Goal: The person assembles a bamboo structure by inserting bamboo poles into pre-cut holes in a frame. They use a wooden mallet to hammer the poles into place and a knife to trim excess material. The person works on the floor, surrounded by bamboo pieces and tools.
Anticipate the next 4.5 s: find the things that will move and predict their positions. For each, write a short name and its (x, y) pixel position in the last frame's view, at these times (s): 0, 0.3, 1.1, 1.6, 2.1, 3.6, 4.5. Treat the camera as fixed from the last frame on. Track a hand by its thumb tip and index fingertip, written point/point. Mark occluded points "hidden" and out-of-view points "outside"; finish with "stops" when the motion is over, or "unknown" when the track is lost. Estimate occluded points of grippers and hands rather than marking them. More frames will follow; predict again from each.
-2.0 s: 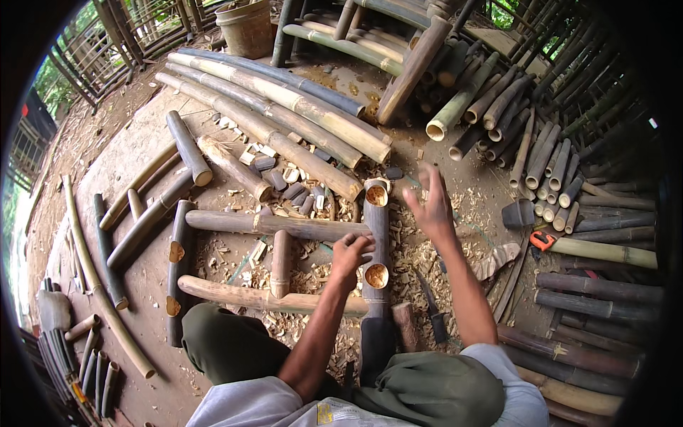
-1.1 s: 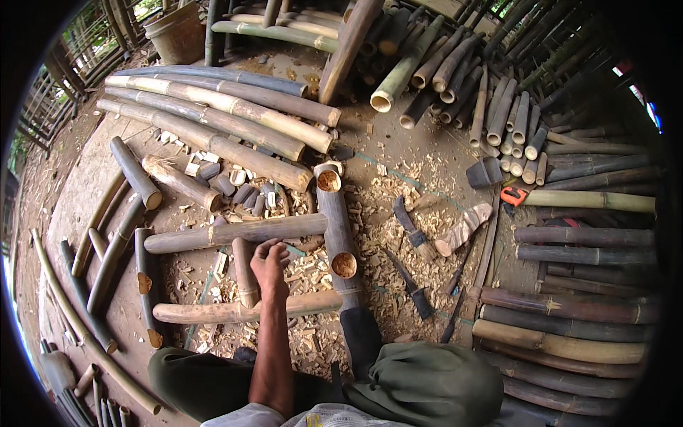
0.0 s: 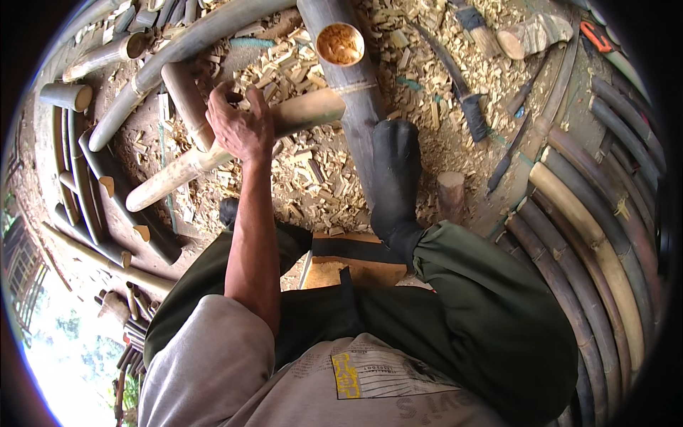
bamboo frame with cut holes: (190, 105) (189, 99) (204, 69) (199, 65) (106, 88) (93, 156) (103, 172)
long knife with black handle: (460, 88) (460, 88) (460, 88) (460, 88) (460, 88) (446, 107) (538, 212)
low wooden stool with black straps: (352, 263) (354, 285) (342, 312) (335, 310) (335, 310) hidden hidden
left hand: (250, 87)/(230, 84) (254, 81)/(233, 76) (210, 83)/(209, 86) (217, 83)/(204, 87) (124, 105)/(120, 99) (105, 171)/(94, 165) (114, 190)/(108, 179)
right hand: (382, 140)/(381, 130) (391, 142)/(390, 134) (424, 113)/(424, 106) (416, 122)/(422, 111) (442, 184)/(449, 174) (397, 131)/(396, 120) (419, 174)/(439, 151)

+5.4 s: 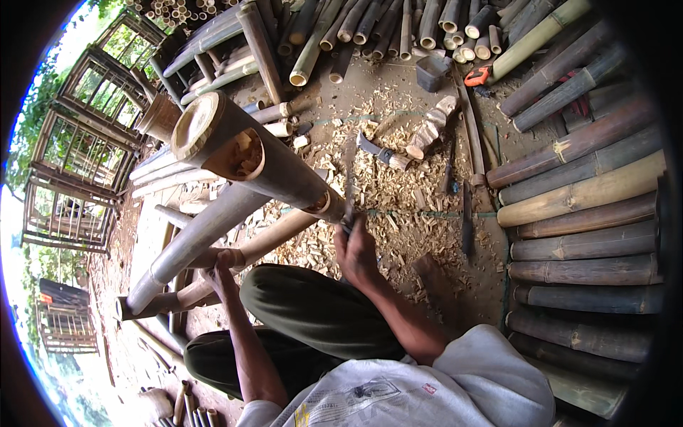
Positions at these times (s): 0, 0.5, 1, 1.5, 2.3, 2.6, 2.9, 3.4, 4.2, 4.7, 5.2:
bamboo frame with cut holes: (213, 254) (216, 254) (222, 240) (228, 226) (64, 196) (129, 142) (152, 139) (137, 170) (209, 217) (224, 209) (222, 205)
long knife with black handle: (349, 192) (345, 188) hidden hidden (404, 218) stops
left hand: (227, 249)/(224, 247) (225, 252)/(222, 253) (238, 234)/(230, 231) (174, 250)/(185, 239) (81, 337)/(52, 310) (118, 270)/(113, 245) (134, 274)/(123, 250) (129, 300)/(118, 270) (168, 223)/(171, 222) (175, 211)/(180, 210) (182, 204)/(186, 204)
right hand: (343, 231)/(355, 222) (351, 217)/(361, 205) (397, 216)/(409, 204) (209, 85)/(242, 75) unknown

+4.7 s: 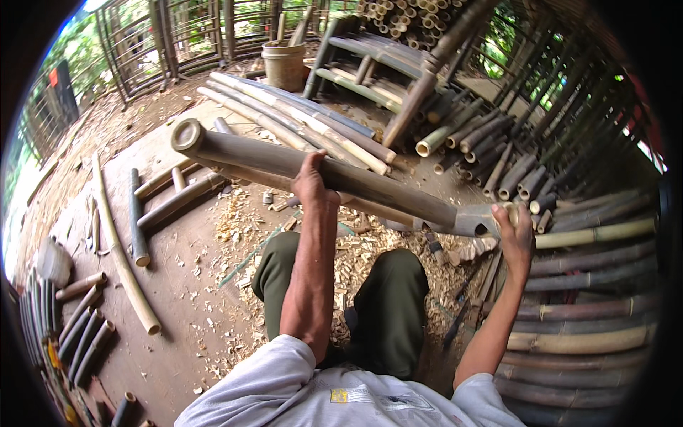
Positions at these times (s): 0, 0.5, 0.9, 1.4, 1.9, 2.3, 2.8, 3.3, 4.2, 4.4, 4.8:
bamboo frame with cut holes: (339, 186) (351, 183) (374, 158) (397, 76) (390, 97) (375, 83) (360, 84) (371, 82) (375, 82) (373, 81) (367, 78)
left hand: (318, 148)/(317, 151) (333, 151)/(331, 154) (369, 124)/(366, 126) (414, 50)/(399, 44) (392, 66)/(378, 74) (355, 165)/(351, 158) (283, 223)/(266, 208) (283, 231)/(265, 212) stops
right hand: (495, 206)/(508, 208) (487, 252)/(512, 229) (497, 263)/(520, 250) (473, 171)/(489, 171) (467, 132)/(480, 138) (452, 77)/(468, 75) (423, 59)/(436, 57) (437, 57)/(452, 57) (446, 61)/(463, 68) (426, 97)/(435, 112) (411, 98)/(420, 110)

